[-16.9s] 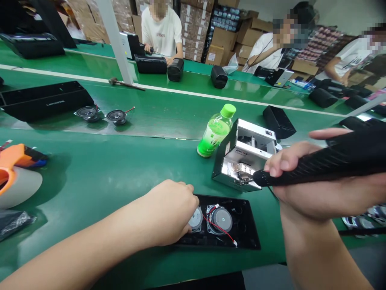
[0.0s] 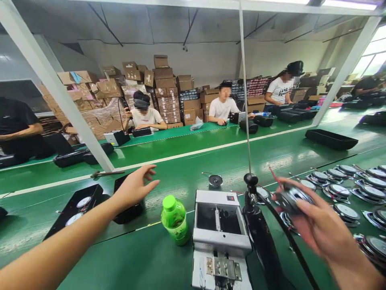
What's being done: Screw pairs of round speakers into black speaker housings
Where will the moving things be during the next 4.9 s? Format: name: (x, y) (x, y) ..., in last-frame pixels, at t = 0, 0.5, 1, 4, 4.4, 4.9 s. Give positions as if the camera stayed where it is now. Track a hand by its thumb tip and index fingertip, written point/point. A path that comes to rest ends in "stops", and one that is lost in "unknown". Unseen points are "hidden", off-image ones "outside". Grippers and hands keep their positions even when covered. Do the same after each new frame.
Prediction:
round speaker with red wire: (215, 181) (216, 177) (216, 174) hidden outside outside
round speaker with red wire: (294, 199) (257, 234) hidden hidden hidden hidden
left hand: (158, 184)/(157, 168) (209, 185)/(231, 181) (213, 179)/(215, 173) unknown
right hand: (278, 181)/(272, 170) (252, 244)/(250, 217) unknown

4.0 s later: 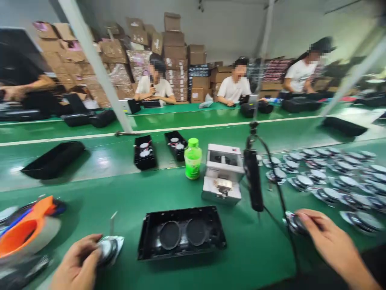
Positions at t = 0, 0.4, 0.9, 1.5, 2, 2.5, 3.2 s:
round speaker with red wire: hidden (109, 245) (101, 251) (164, 227) (170, 229) (169, 227) (164, 218)

